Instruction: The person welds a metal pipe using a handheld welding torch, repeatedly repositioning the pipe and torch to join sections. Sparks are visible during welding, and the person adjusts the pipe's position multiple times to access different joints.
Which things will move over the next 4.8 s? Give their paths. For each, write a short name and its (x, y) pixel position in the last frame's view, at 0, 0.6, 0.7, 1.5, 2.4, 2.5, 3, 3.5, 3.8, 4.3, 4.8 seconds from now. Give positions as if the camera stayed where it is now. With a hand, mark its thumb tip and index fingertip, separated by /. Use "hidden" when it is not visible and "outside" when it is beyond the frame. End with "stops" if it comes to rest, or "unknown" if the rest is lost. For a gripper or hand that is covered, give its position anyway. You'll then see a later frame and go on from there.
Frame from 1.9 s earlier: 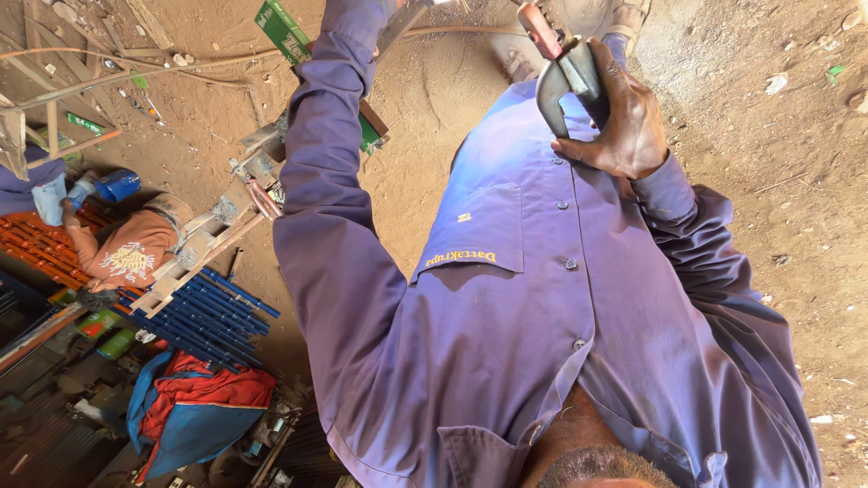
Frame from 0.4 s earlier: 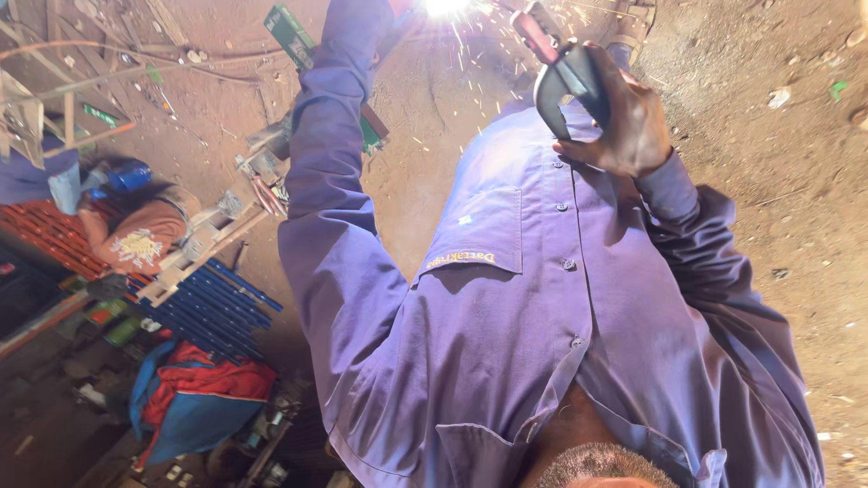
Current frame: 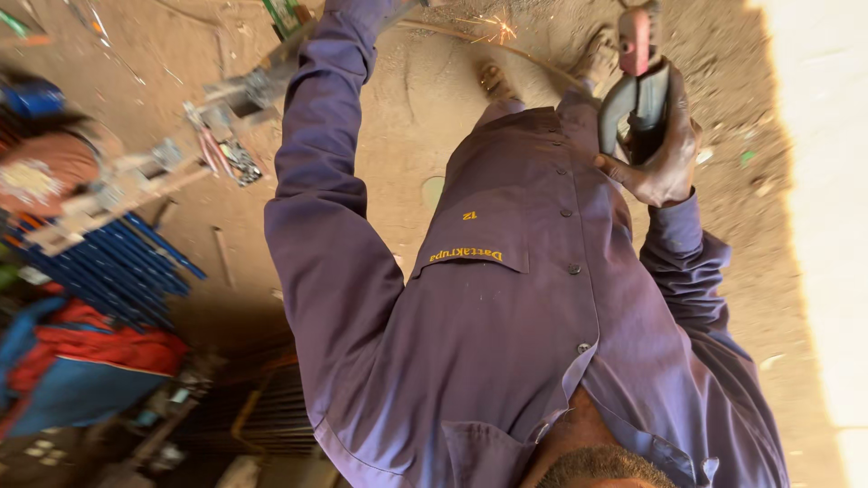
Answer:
welding electrode holder with red jaws: (637, 95) outside outside outside outside outside outside outside outside outside outside
black welding cable: (509, 50) (555, 79) (556, 76) (634, 59) (717, 33) (719, 32) (707, 38) (714, 41) (712, 36) (688, 63) (569, 145)
right hand: (594, 154)/(676, 71) (648, 82)/outside (648, 77)/outside outside outside outside outside outside outside outside (621, 54)/outside

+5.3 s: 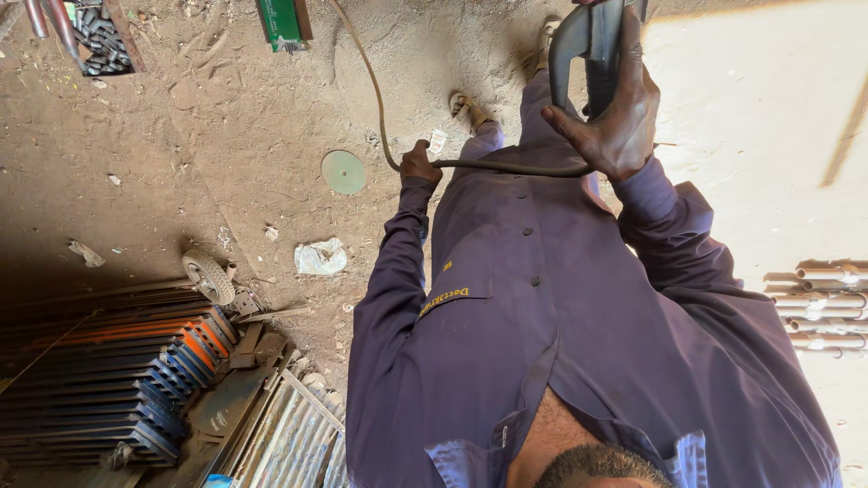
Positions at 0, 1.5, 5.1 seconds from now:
welding electrode holder with red jaws: (594, 57) (570, 64) (395, 42)
black welding cable: (481, 165) (468, 179) (261, 39)
left hand: (438, 160)/(428, 138) (435, 170)/(428, 150) (99, 44)/(95, 49)
right hand: (547, 109)/(638, 13) (527, 107)/(595, 27) (366, 107)/(429, 18)

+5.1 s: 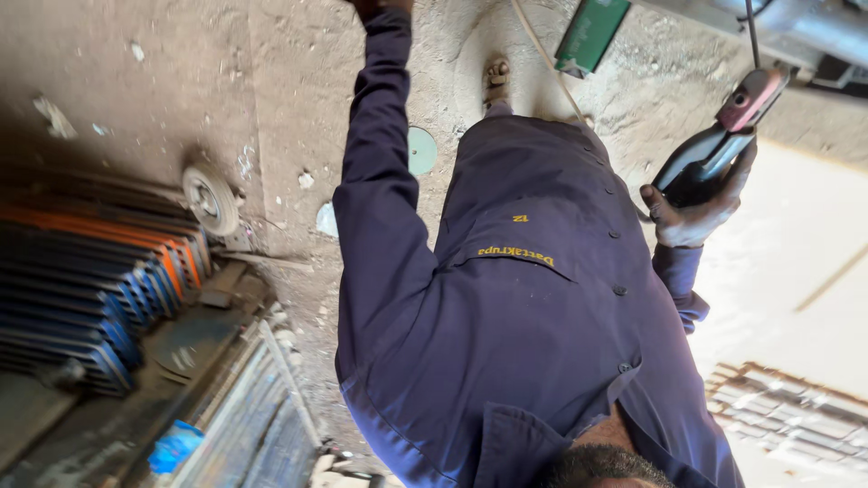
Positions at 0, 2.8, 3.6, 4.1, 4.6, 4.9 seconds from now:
welding electrode holder with red jaws: (712, 149) (781, 217) (777, 218) (738, 199) (763, 183) (780, 185)
black welding cable: (549, 65) (692, 177) (682, 183) (656, 176) (660, 168) (667, 166)
right hand: (646, 187)/(751, 143) (711, 239)/(812, 217) (704, 236)/(823, 216) (682, 228)/(787, 190) (701, 212)/(811, 171) (714, 215)/(831, 172)

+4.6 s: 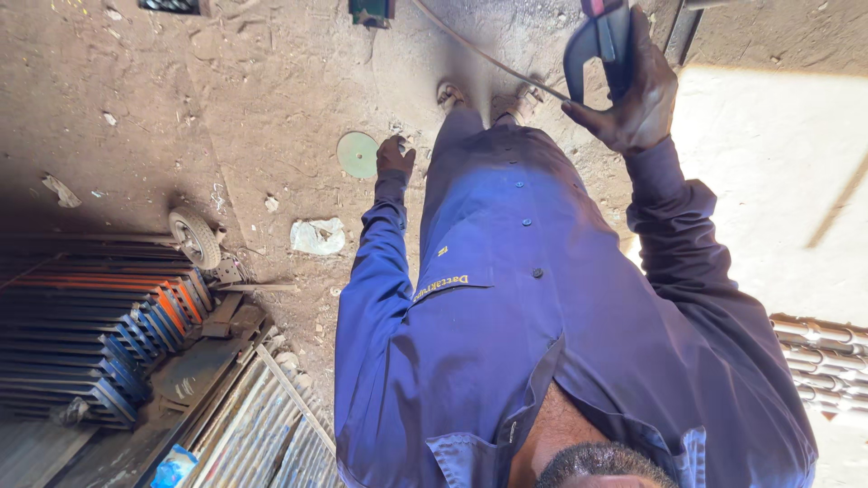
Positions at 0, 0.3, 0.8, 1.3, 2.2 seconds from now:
welding electrode holder with red jaws: (606, 47) (622, 43) (625, 44) (619, 39) (616, 38)
black welding cable: (495, 62) (500, 58) (511, 70) (517, 82) (514, 83)
left hand: (420, 141)/(407, 128) (430, 132)/(417, 118) (446, 153)/(430, 144) (453, 156)/(436, 149) (465, 161)/(446, 157)
right hand: (564, 105)/(642, 13) (574, 103)/(663, 7) (581, 101)/(660, 3) (576, 100)/outside (574, 102)/outside

